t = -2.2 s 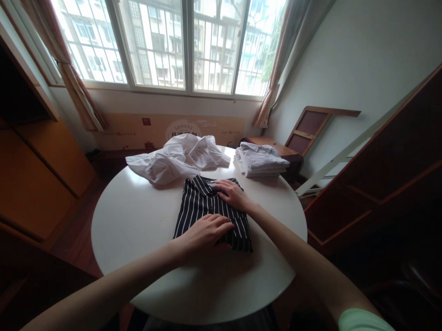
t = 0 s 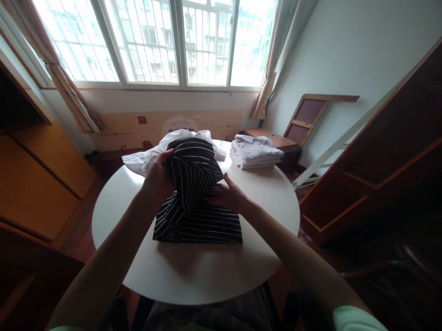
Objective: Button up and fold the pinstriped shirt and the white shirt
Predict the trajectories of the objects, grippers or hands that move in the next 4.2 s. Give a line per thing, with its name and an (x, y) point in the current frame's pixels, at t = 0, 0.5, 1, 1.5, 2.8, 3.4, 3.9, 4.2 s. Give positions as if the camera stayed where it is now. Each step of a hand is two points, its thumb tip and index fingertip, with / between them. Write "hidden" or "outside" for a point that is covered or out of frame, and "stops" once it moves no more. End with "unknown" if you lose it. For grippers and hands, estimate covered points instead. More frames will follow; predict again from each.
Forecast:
black pinstriped shirt: (194, 196) (201, 212) (198, 214) (201, 216) (204, 214) (206, 217) stops
left hand: (178, 150)/(191, 149) (188, 198)/(187, 184) (183, 211)/(185, 192) (166, 231)/(181, 220) (176, 226)/(179, 212) (186, 257)/(203, 236) (171, 231)/(177, 220) (161, 214)/(168, 218)
right hand: (226, 172)/(211, 184) (226, 182)/(220, 189) (226, 206)/(224, 202) (231, 216)/(231, 205) (218, 241)/(210, 242) (211, 256)/(203, 228) (245, 215)/(243, 202) (261, 207)/(252, 212)

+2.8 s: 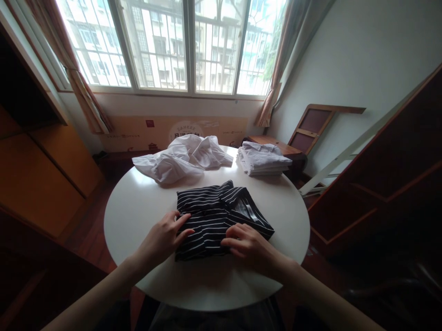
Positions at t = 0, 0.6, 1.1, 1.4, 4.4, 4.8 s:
black pinstriped shirt: (218, 219) (220, 223) (220, 224) (220, 224) (266, 152) (265, 152)
left hand: (190, 230)/(192, 216) (199, 261)/(216, 241) (186, 235)/(189, 224) (176, 217)/(182, 222) (251, 150)/(248, 148) (199, 160)/(191, 151)
right hand: (231, 247)/(223, 247) (226, 262)/(217, 233) (257, 222)/(254, 209) (274, 215)/(265, 219) (290, 140)/(289, 140) (296, 159)/(298, 154)

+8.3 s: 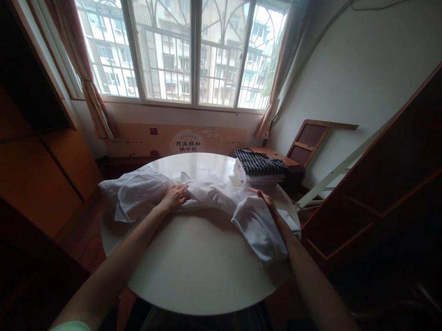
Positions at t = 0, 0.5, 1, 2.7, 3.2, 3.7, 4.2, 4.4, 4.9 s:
white button-up shirt: (200, 199) (199, 200) (198, 200) (195, 245) (197, 243) (198, 237) (186, 228) (186, 234) (187, 235)
left hand: (187, 198)/(188, 188) (187, 197)/(186, 198) (182, 190)/(186, 187) unknown

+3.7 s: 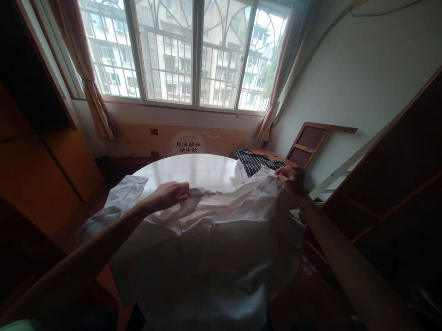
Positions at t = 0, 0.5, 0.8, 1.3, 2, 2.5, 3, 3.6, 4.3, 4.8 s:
white button-up shirt: (204, 239) (190, 230) (190, 236) (192, 237) (201, 241) (202, 241) (204, 242) (205, 240) (208, 241) (210, 237)
left hand: (189, 195)/(185, 197) (186, 172)/(177, 152) (199, 205)/(199, 194) (191, 198)/(189, 191) (188, 202)/(186, 192) (159, 199)/(160, 188) (131, 194)/(120, 191) (187, 180)/(180, 183) (211, 230)/(207, 225) (157, 228)/(151, 236)
right hand: (280, 176)/(276, 176) (240, 189)/(245, 170) (218, 227)/(213, 210) (267, 219)/(275, 228) (284, 206)/(278, 201) (222, 203)/(220, 196) (223, 203)/(221, 196) (224, 201)/(223, 195) (217, 206)/(210, 204) (217, 199)/(210, 196)

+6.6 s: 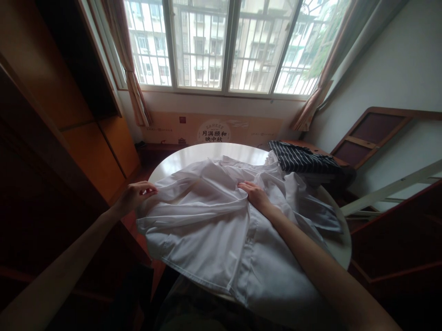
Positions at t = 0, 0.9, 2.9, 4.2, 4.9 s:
right hand: (245, 191)/(237, 187) (243, 191)/(240, 191) (224, 175)/(231, 172) (275, 156)/(271, 157) unknown

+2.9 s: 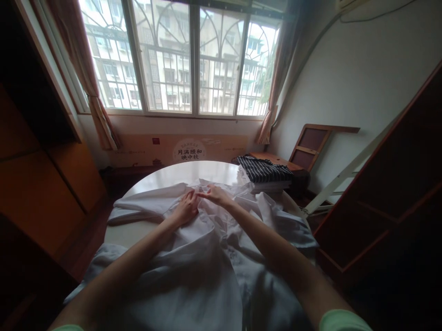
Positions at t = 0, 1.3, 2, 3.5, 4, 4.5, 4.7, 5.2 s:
left hand: (196, 208)/(200, 194) outside/(154, 309) (219, 284)/(210, 266) (200, 198)/(203, 189) (193, 187)/(191, 184) (187, 187)/(186, 183) (198, 193)/(199, 187) (199, 194)/(200, 189)
right hand: (198, 194)/(205, 190) (243, 171)/(239, 171) unknown

